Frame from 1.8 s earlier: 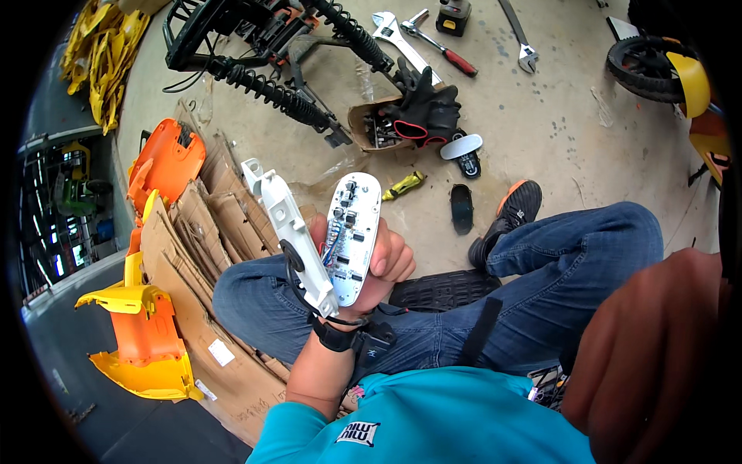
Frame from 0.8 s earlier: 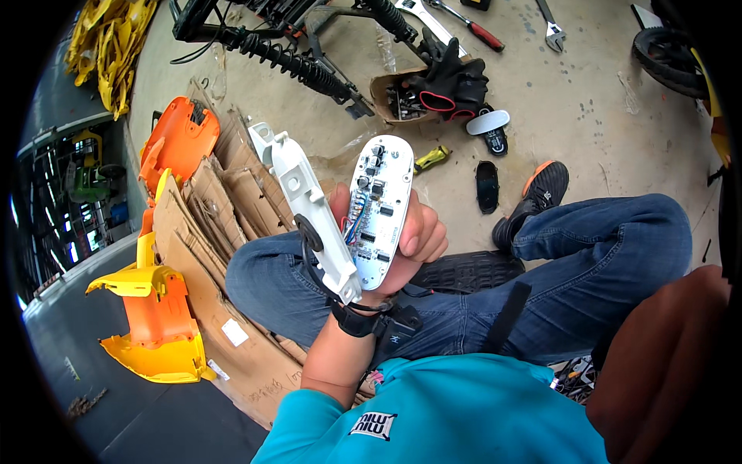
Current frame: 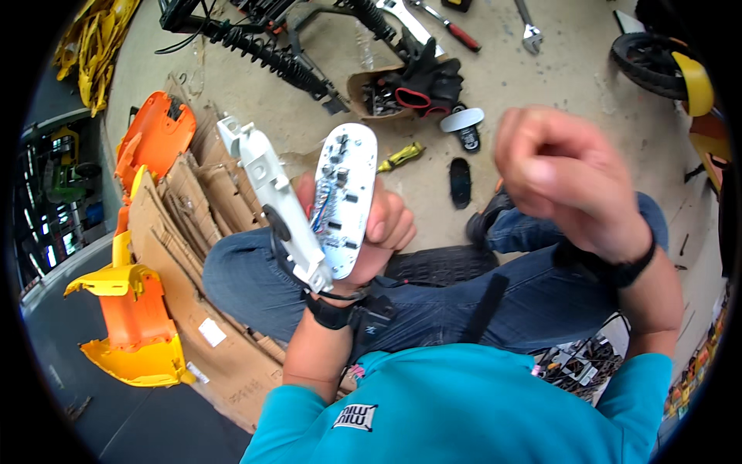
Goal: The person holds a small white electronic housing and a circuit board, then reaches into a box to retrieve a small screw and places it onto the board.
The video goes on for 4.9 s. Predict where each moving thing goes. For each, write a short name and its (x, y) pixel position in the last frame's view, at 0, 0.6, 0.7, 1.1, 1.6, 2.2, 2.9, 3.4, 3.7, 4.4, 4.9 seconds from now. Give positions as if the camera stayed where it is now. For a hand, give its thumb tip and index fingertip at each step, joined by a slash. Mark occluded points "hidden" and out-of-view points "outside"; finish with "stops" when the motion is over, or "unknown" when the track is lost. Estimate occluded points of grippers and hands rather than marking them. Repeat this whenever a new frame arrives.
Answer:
white housing with wired circuit board: (317, 204) (314, 210) (319, 208) (321, 208) (311, 211) (234, 233) (214, 236) (244, 209) (248, 198) (245, 184) (247, 190)
pair of black gloves with red cuffs: (428, 84) (428, 84) (428, 84) (428, 84) (428, 84) (428, 84) (428, 84) (428, 84) (437, 80) (454, 65) (448, 53)
left hand: (300, 175)/(371, 233) (294, 176)/(367, 236) (297, 173)/(371, 237) (297, 170)/(373, 238) (291, 176)/(366, 240) (216, 202)/(286, 248) (196, 210)/(261, 250) (228, 192)/(285, 225) (232, 187)/(288, 213) (232, 171)/(287, 208) (224, 191)/(287, 200)
right hand: (532, 163)/(529, 184) (477, 160)/(459, 162) (477, 166)/(470, 173) (459, 207)/(459, 200) (480, 146)/(481, 151) (491, 86)/(496, 86) (411, 137)/(416, 136) (378, 100)/(379, 97) (381, 99)/(384, 94) (419, 95)/(416, 94) (438, 77)/(439, 67)

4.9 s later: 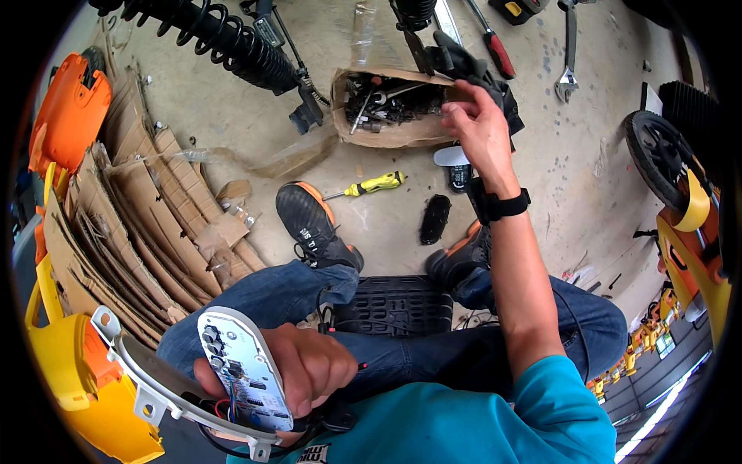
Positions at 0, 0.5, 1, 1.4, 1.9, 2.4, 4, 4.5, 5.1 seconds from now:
white housing with wired circuit board: (220, 383) (227, 384) (225, 381) (236, 384) (237, 385) (230, 378) stops
pair of black gloves with red cuffs: (485, 84) (489, 91) (502, 94) (499, 111) (551, 35) (484, 42) stops
left hand: (176, 365)/(301, 416) (192, 358)/(303, 407) (180, 356)/(304, 404) (193, 356)/(311, 406) (196, 356)/(314, 406) (180, 357)/(312, 409) (176, 359)/(316, 415) stops
right hand: (457, 107)/(459, 88) (504, 110)/(510, 107) (519, 108)/(519, 109) (503, 134)/(517, 130) (557, 46)/(563, 46) (491, 51)/(490, 47) (398, 149)/(417, 151) (386, 114)/(381, 104) (365, 111)/(365, 109)

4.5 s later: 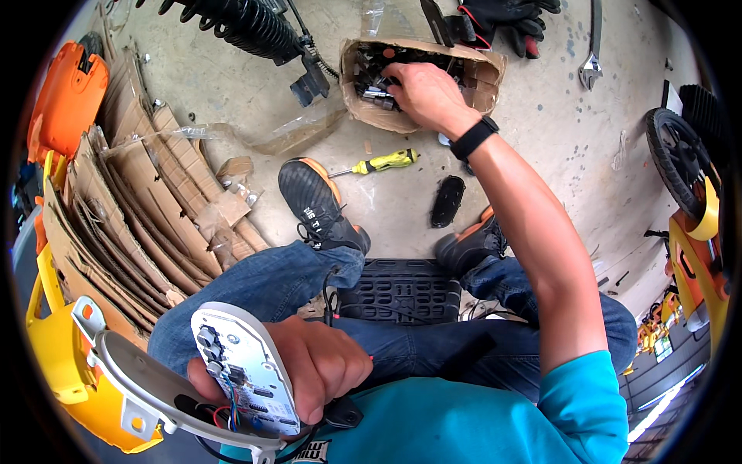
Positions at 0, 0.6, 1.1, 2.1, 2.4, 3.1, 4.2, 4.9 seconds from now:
white housing with wired circuit board: (218, 383) (219, 385) (217, 385) (215, 384) (220, 381) (215, 388) (196, 381) (200, 382)
left hand: (165, 359)/(311, 423) (165, 364)/(313, 424) (167, 362)/(316, 423) (167, 363)/(315, 424) (168, 363)/(321, 421) (171, 361)/(312, 421) (292, 436)/(307, 422) (184, 374)/(307, 422)
right hand: (397, 88)/(392, 77) (374, 85)/(375, 82) (450, 99)/(451, 91) (448, 85)/(446, 79) (434, 95)/(433, 84) (450, 85)/(456, 80) (444, 79)/(446, 77) (430, 74)/(428, 74)

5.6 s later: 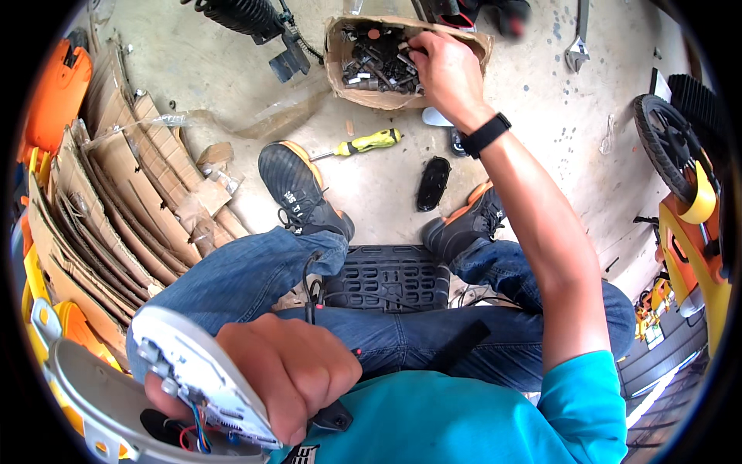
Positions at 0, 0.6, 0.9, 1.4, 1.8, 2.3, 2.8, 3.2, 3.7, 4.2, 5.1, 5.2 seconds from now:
white housing with wired circuit board: (181, 394) (289, 442) outside outside outside (395, 428) (397, 413) (399, 409) (404, 424) (400, 427) (390, 463) (387, 448)
thin metal screwdriver bit: (407, 45) (555, 154) (611, 379) (523, 463) (515, 455) (516, 450) (514, 444) (514, 442) (515, 439) (519, 440) (552, 399) (540, 396)
left hand: (133, 362)/(294, 437) (242, 419)/(368, 445) (226, 461)/(342, 458) outside/(437, 454) outside/(443, 443) (355, 406)/(458, 429) (365, 394)/(457, 413) (371, 398)/(480, 396) (395, 420)/(455, 419) (376, 421)/(450, 424) outside/(441, 443) (376, 453)/(441, 437)
right hand: (419, 53)/(418, 43) (581, 146)/(563, 121) (634, 387)/(632, 359) (538, 463)/(540, 448) (520, 459)/(525, 446) (532, 453)/(535, 437) (529, 448)/(533, 432) (529, 446)/(533, 430) (530, 444)/(531, 428) (541, 445)/(542, 426) (552, 413)/(537, 388) (541, 411)/(530, 384)

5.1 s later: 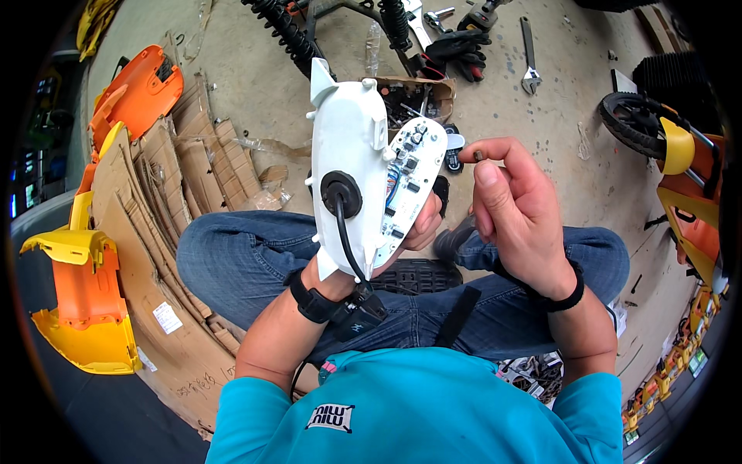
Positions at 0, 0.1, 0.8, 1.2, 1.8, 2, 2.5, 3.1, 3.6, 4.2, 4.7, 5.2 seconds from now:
white housing with wired circuit board: (371, 183) (371, 182) (363, 181) (371, 185) (371, 185) (371, 184) (372, 186) (370, 185) (371, 187) (376, 187) (383, 193) (380, 192)
thin metal screwdriver bit: (478, 160) (471, 165) (479, 166) (472, 193) (469, 185) (469, 194) (466, 217) (479, 186) (489, 199) (483, 187) (494, 186) (478, 187)
left hand: (376, 173)/(416, 220) (362, 150)/(417, 221) (357, 142)/(411, 229) (361, 147)/(417, 232) (359, 146)/(422, 227) (358, 145)/(418, 228) (355, 149)/(424, 216) (353, 149)/(422, 219) (358, 148)/(420, 232) (358, 149)/(426, 215) (373, 157)/(430, 220) (365, 154)/(441, 214)
right hand: (482, 165)/(468, 164) (475, 170)/(465, 168) (479, 180)/(482, 156) (479, 199)/(479, 177) (474, 194)/(464, 184) (480, 197)/(477, 199) (470, 197)/(474, 208) (487, 187)/(483, 177) (492, 205)/(483, 186) (495, 197)/(475, 174) (495, 202)/(487, 168) (486, 206)/(481, 172)

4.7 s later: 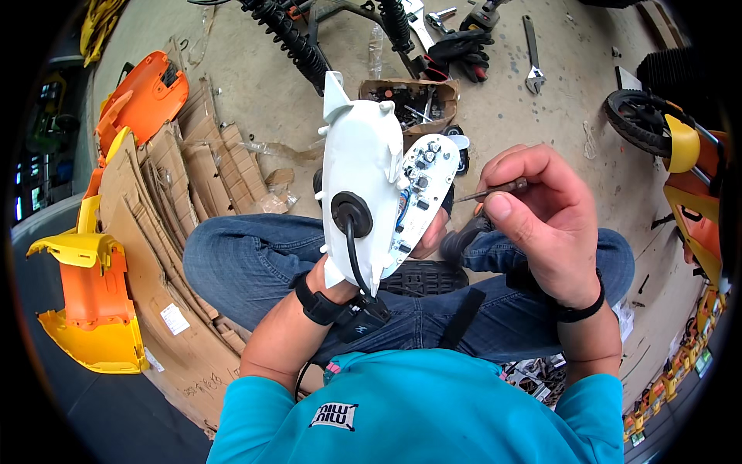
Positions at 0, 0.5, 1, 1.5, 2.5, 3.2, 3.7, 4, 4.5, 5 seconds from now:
white housing with wired circuit board: (383, 198) (379, 197) (384, 194) (386, 195) (387, 199) (381, 207) (385, 209) (387, 213) stops
thin metal screwdriver bit: (492, 190) (475, 192) (455, 195) (458, 195) (467, 195) (463, 206) (463, 206) (451, 209) (465, 205) (463, 212)
left hand: (372, 162)/(430, 224) (363, 159)/(440, 219) (377, 156)/(430, 235) (367, 157)/(432, 232) (372, 156)/(433, 237) (369, 162)/(423, 258) (368, 168)/(443, 193) (384, 199)/(429, 191) (368, 180)/(430, 204) (368, 177)/(425, 196)
right hand: (493, 207)/(485, 172) (483, 211)/(478, 177) (465, 213)/(464, 188) (463, 210)/(467, 188) (466, 207)/(470, 186) (465, 214)/(469, 194) (462, 218)/(472, 197) (463, 213)/(467, 197) (462, 214)/(470, 204) (444, 222)/(460, 208)

